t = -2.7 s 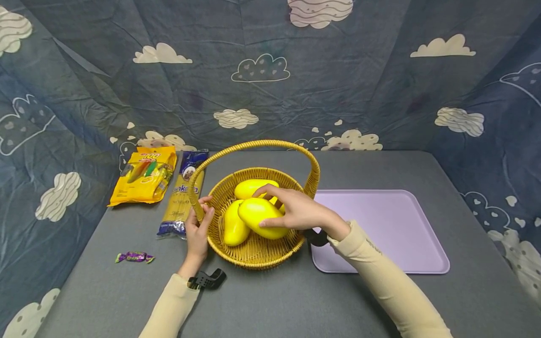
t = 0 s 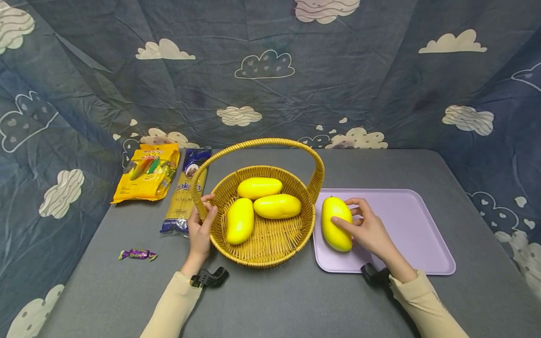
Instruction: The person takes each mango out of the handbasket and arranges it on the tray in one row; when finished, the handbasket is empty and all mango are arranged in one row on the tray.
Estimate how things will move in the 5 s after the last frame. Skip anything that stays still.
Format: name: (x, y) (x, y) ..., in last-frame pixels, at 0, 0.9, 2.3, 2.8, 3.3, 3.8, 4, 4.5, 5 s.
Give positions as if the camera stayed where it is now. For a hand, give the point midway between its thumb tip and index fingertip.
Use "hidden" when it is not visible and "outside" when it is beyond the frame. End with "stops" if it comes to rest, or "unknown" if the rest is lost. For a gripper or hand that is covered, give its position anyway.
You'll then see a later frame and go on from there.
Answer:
right hand: (346, 211) (341, 210) (347, 210) (353, 208) (345, 211) (323, 213) (314, 213) (287, 208) (277, 208)

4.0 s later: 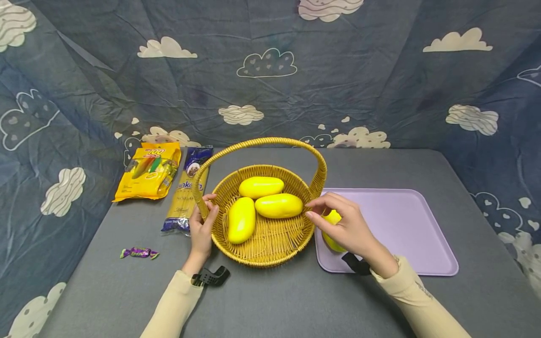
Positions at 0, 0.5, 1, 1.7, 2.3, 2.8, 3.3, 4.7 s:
right hand: (316, 213) (289, 207) (278, 207) stops

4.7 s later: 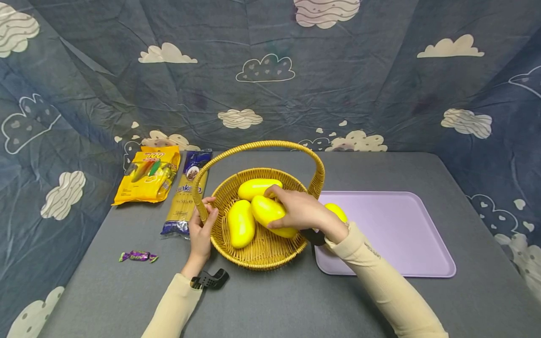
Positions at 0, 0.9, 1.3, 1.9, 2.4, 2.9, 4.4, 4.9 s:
yellow mango: (275, 216) (281, 207) (294, 209) (335, 206) (359, 200) (367, 208) (362, 225) (361, 226)
right hand: (275, 211) (289, 202) (304, 205) (347, 203) (371, 196) (378, 201) (374, 215) (373, 216)

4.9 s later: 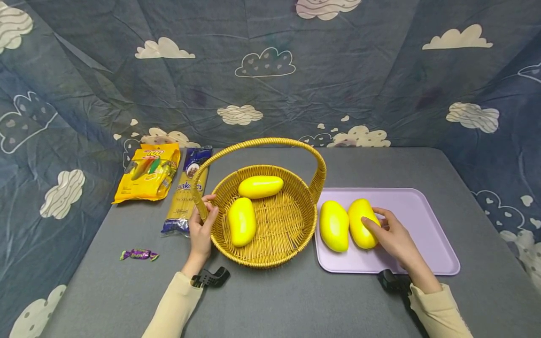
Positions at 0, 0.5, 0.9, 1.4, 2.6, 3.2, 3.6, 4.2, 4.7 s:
right hand: (376, 214) (379, 217) (385, 217) (377, 209) (280, 207) (257, 205) (249, 209) (241, 209) (243, 213)

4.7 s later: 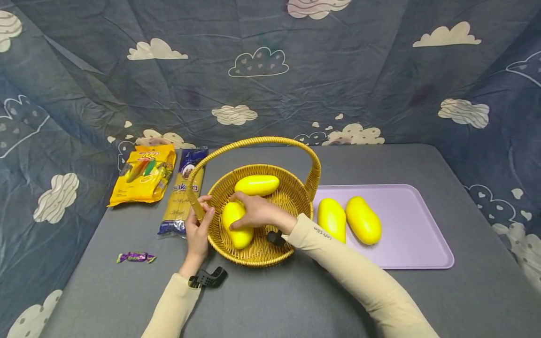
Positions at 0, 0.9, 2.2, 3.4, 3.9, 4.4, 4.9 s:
yellow mango: (238, 225) (248, 232) (259, 220) (282, 208) (320, 208) (371, 192) (397, 196)
right hand: (239, 213) (247, 222) (260, 212) (289, 202) (331, 203) (383, 190) (410, 193)

